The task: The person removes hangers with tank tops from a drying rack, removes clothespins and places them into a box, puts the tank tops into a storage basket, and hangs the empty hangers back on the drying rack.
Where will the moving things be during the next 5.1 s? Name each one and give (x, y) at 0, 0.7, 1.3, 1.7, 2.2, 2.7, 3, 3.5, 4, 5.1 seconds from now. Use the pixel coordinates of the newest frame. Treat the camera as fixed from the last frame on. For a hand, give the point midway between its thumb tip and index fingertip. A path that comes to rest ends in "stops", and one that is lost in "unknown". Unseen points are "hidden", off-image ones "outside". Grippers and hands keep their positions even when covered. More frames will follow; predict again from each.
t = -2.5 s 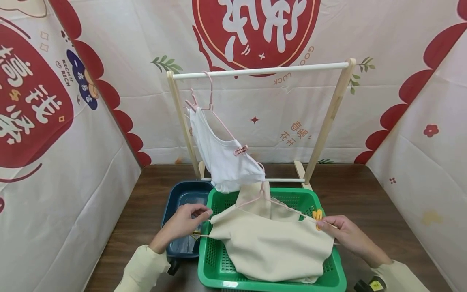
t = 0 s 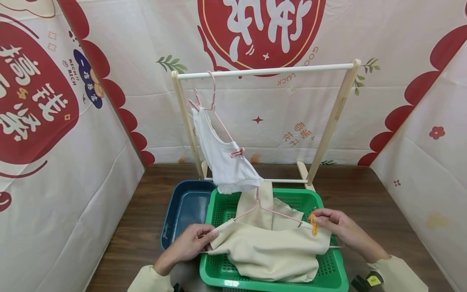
beige tank top: (270, 249) (270, 249) (270, 249) (269, 249) (268, 249) (268, 249) (268, 248) (268, 249) (267, 249) (259, 252)
pink hanger: (258, 207) (257, 207) (257, 207) (256, 207) (257, 207) (257, 207) (257, 207) (257, 207) (256, 206) (288, 217)
orange clothespin: (314, 224) (312, 224) (314, 225) (316, 219) (321, 211) (310, 204) (303, 204) (289, 206) (270, 211) (223, 213)
right hand: (321, 217) (319, 216) (319, 215) (322, 210) (328, 201) (316, 198) (311, 199) (295, 205) (277, 208) (234, 212)

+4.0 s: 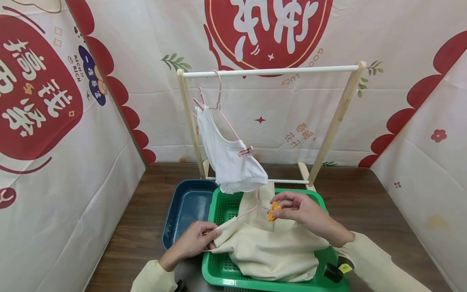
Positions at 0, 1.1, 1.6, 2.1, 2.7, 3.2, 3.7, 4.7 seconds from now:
beige tank top: (270, 249) (262, 251) (259, 252) (252, 250) (247, 249) (247, 249) (248, 249) (260, 249)
pink hanger: (259, 206) (291, 217) (280, 213) (272, 211) (264, 209) (262, 208) (263, 208) (243, 214)
orange clothespin: (274, 211) (227, 212) (221, 205) (215, 201) (210, 201) (204, 209) hidden hidden
right hand: (280, 207) (238, 212) (232, 206) (225, 204) (219, 202) (218, 202) (218, 203) (239, 202)

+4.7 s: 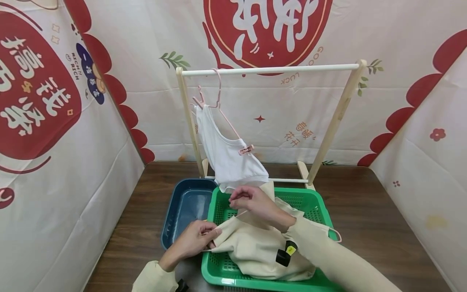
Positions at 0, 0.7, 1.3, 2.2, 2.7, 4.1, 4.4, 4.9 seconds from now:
beige tank top: (260, 248) (268, 249) (270, 248) (271, 249) (274, 248) (277, 247) (278, 245) (277, 242)
pink hanger: (242, 213) (258, 205) (258, 206) (262, 206) (266, 205) (281, 201) (284, 199) (287, 192)
left hand: (229, 236) (229, 235) (229, 236) (229, 236) (231, 236) (222, 228) (221, 226) (218, 224)
right hand: (239, 201) (265, 201) (281, 205) (282, 217) (287, 217) (304, 212) (307, 210) (310, 205)

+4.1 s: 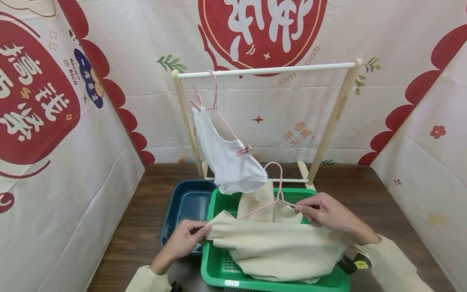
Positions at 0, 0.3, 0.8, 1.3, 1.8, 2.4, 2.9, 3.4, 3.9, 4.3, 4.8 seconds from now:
beige tank top: (276, 247) (277, 245) (276, 242) (277, 242) (277, 241) (272, 244) (268, 245) (266, 243) (267, 244) (266, 243) (263, 240)
pink hanger: (279, 201) (282, 199) (285, 192) (288, 191) (290, 190) (276, 187) (265, 190) (265, 177) (274, 169) (294, 155) (318, 148)
right hand: (303, 212) (305, 210) (308, 205) (312, 203) (315, 202) (301, 201) (288, 199) (287, 190) (299, 185) (320, 178) (340, 172)

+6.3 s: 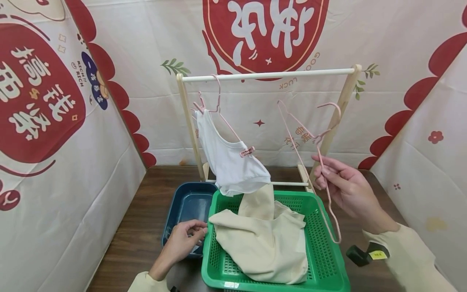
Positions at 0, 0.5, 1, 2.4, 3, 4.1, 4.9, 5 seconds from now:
pink hanger: (315, 148) (316, 137) (315, 123) (315, 121) (313, 122) (315, 122) stops
right hand: (324, 164) (324, 147) (325, 126) (325, 122) (322, 126) (332, 135) (349, 154) (345, 159)

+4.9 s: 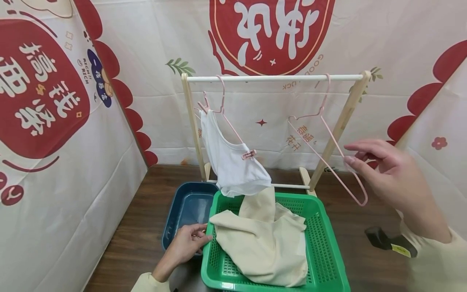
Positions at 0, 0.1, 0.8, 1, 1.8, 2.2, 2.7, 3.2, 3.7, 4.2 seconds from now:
left hand: (219, 232) (219, 232) (219, 229) (219, 225) (223, 222) stops
right hand: (352, 156) (349, 161) (304, 178) (291, 177) (268, 167) (258, 163) (253, 162) (257, 161) stops

